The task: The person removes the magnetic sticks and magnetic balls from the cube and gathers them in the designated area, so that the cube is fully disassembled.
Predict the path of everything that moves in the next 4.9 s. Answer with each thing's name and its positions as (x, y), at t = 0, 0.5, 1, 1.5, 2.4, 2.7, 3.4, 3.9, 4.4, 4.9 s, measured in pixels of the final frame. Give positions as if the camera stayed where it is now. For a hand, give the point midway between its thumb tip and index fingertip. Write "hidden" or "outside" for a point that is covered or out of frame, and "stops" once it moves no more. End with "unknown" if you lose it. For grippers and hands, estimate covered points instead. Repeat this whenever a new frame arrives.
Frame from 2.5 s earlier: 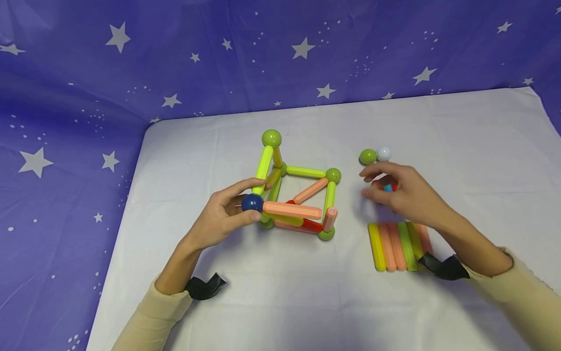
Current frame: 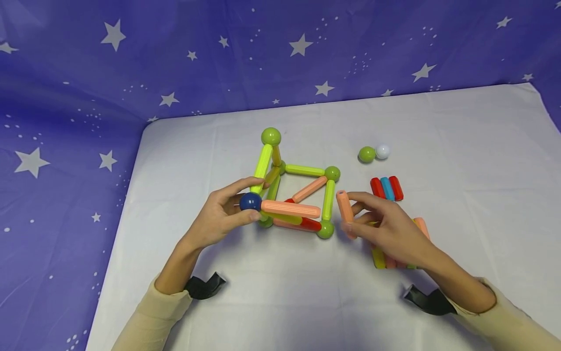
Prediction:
long pink magnetic stick: (346, 214) (361, 224) (403, 231) (439, 234) (437, 241) (434, 234) stops
long pink magnetic stick: (291, 209) (291, 209) (291, 209) (291, 209) (291, 209) (291, 209) (291, 209) (291, 209) (292, 218) (318, 214)
left hand: (261, 197) (261, 197) (261, 197) (261, 198) (261, 198) (265, 206) stops
right hand: (341, 214) (356, 216) (394, 221) (429, 222) (428, 226) (438, 218) (381, 218) (327, 216) (288, 221) (314, 215)

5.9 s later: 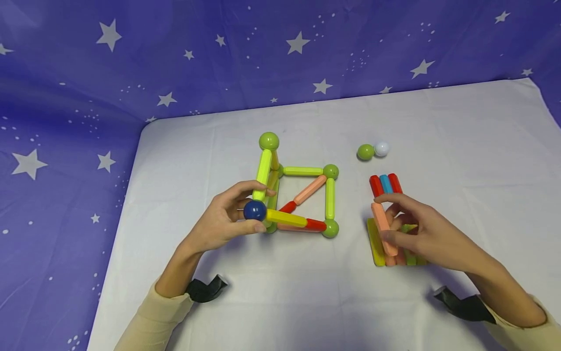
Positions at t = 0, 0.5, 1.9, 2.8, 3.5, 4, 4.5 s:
long pink magnetic stick: (384, 229) (425, 228) (444, 234) stops
short red magnetic stick: (316, 225) (316, 225) (316, 225) (316, 225) (315, 224) (315, 221) (316, 211)
right hand: (377, 222) (420, 218) (435, 219) (335, 227) (306, 228) (304, 223) (309, 214)

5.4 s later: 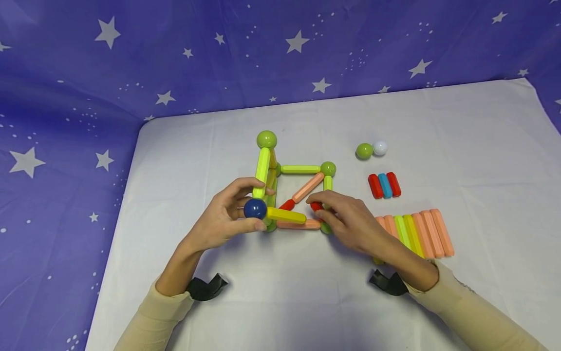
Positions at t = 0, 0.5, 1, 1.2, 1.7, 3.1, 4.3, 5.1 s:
short red magnetic stick: (317, 207) (318, 203) (326, 198) (341, 196) (392, 187) (401, 182) stops
right hand: (310, 209) (311, 204) (320, 199) (336, 196) (385, 183) (396, 179) (271, 222) (273, 222)

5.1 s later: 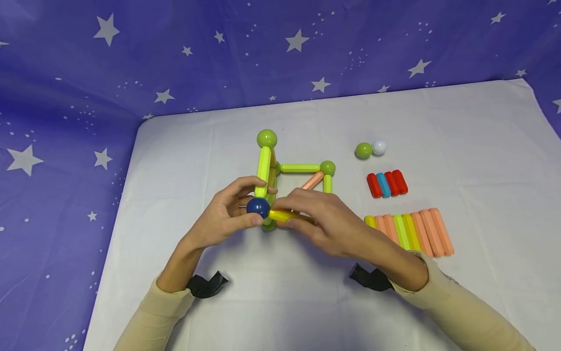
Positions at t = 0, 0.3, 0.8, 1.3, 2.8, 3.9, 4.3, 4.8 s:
long yellow magnetic stick: (288, 216) (291, 220) (343, 224) (425, 223) (449, 224) stops
right hand: (273, 221) (279, 221) (332, 216) (417, 209) (351, 215) (320, 209) (320, 193) (320, 190)

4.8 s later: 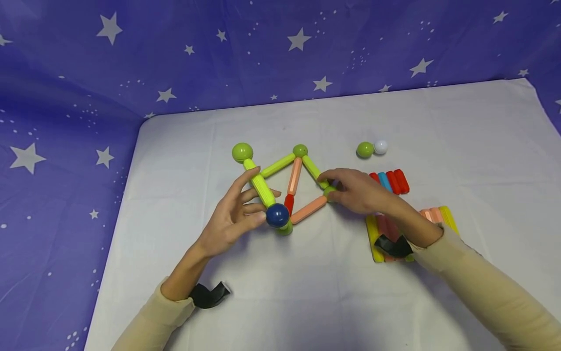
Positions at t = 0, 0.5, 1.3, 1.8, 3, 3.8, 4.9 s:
magnetic stick-and-ball cube frame: (283, 187) (283, 188) (283, 187) (283, 189) (289, 194) stops
left hand: (261, 192) (259, 187) (248, 161) (248, 168) (251, 196) (257, 205) (258, 205)
right hand: (322, 189) (323, 184) (322, 184) (321, 180) (316, 206) (323, 204) (325, 211)

